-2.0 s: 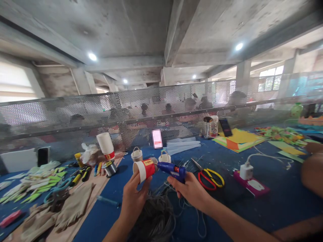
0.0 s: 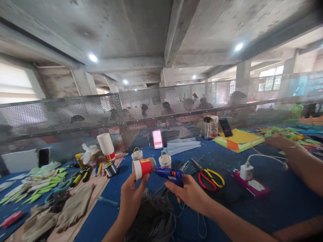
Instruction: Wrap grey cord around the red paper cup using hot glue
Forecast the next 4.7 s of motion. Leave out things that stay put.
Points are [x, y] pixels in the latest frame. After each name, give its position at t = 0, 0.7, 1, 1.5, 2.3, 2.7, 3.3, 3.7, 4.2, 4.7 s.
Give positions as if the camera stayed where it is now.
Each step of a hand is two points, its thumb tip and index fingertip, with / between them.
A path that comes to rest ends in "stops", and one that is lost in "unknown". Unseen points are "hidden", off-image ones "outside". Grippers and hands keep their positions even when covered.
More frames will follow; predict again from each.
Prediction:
red paper cup: [144, 167] [144, 169] [145, 169] [146, 172] [146, 172] [146, 172] [147, 172] [148, 172] [149, 173] [150, 174]
blue hot glue gun: [170, 175] [172, 173] [174, 168] [176, 167] [175, 167] [178, 164] [192, 166] [194, 167] stops
left hand: [149, 174]/[148, 168] [147, 173]/[147, 168] [148, 173]/[148, 171] [151, 175]/[149, 173] [150, 177]/[150, 174] [151, 176]/[150, 173] [151, 176]/[150, 174] [152, 177]/[150, 173] [152, 176]/[151, 173] [155, 177]/[153, 176]
right hand: [167, 183]/[173, 192] [168, 180]/[173, 189] [168, 175]/[170, 179] [170, 175]/[171, 179] [172, 176]/[171, 175] [178, 173]/[179, 164] [198, 173]/[196, 163] [200, 174]/[199, 165] [199, 175]/[200, 168] [184, 170]/[183, 170]

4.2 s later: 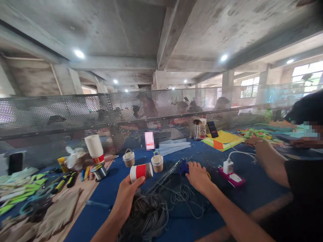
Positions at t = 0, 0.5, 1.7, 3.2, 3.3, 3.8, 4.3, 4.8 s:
red paper cup: [141, 172] [143, 173] [143, 172] [146, 176] stops
left hand: [145, 175]/[144, 173] [148, 176]/[146, 175] [148, 176]/[145, 175] [151, 181]/[149, 177] stops
right hand: [188, 173]/[189, 166] [175, 168]/[174, 168] [173, 171]/[171, 172] [156, 168]/[154, 169] stops

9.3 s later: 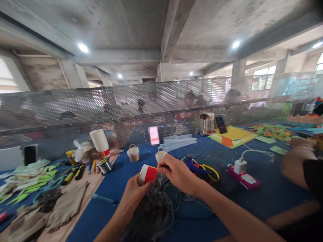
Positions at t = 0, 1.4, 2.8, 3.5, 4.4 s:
right hand: [160, 169]/[160, 171] [163, 166]/[162, 168] [163, 168]/[162, 169] [164, 170]/[163, 171] [160, 176]/[158, 166]

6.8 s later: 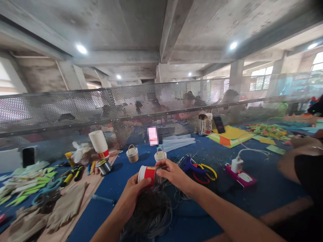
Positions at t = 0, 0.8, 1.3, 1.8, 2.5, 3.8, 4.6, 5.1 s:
left hand: [154, 178]/[154, 172] [155, 179]/[155, 174] [159, 183]/[156, 177] [158, 185]/[157, 176] [153, 176]/[154, 169] [148, 171]/[153, 168] [155, 179]/[155, 172] [151, 175]/[155, 172]
right hand: [158, 172]/[156, 166] [158, 173]/[157, 168] [158, 174]/[158, 169] [158, 171]/[158, 167] [160, 163]/[158, 165] [162, 161]/[159, 162] [161, 167]/[161, 168] [161, 166]/[160, 168]

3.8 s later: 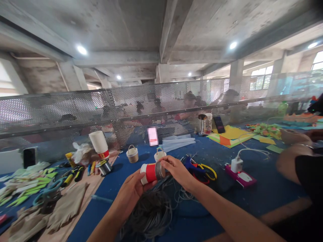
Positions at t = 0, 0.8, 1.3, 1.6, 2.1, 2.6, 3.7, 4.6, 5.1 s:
left hand: [147, 171]/[153, 169] [155, 179]/[155, 172] [151, 175]/[154, 172] [151, 174]/[152, 173] [150, 171]/[152, 168] [155, 180]/[153, 173] [155, 181]/[153, 176] [148, 176]/[151, 171] [142, 169]/[148, 164]
right hand: [162, 162]/[159, 162] [161, 167]/[160, 168] [161, 167]/[160, 168] [161, 166]/[160, 165] [159, 169]/[160, 169] [160, 167]/[160, 167] [159, 168]/[159, 169] [158, 178]/[158, 159] [159, 173]/[159, 160]

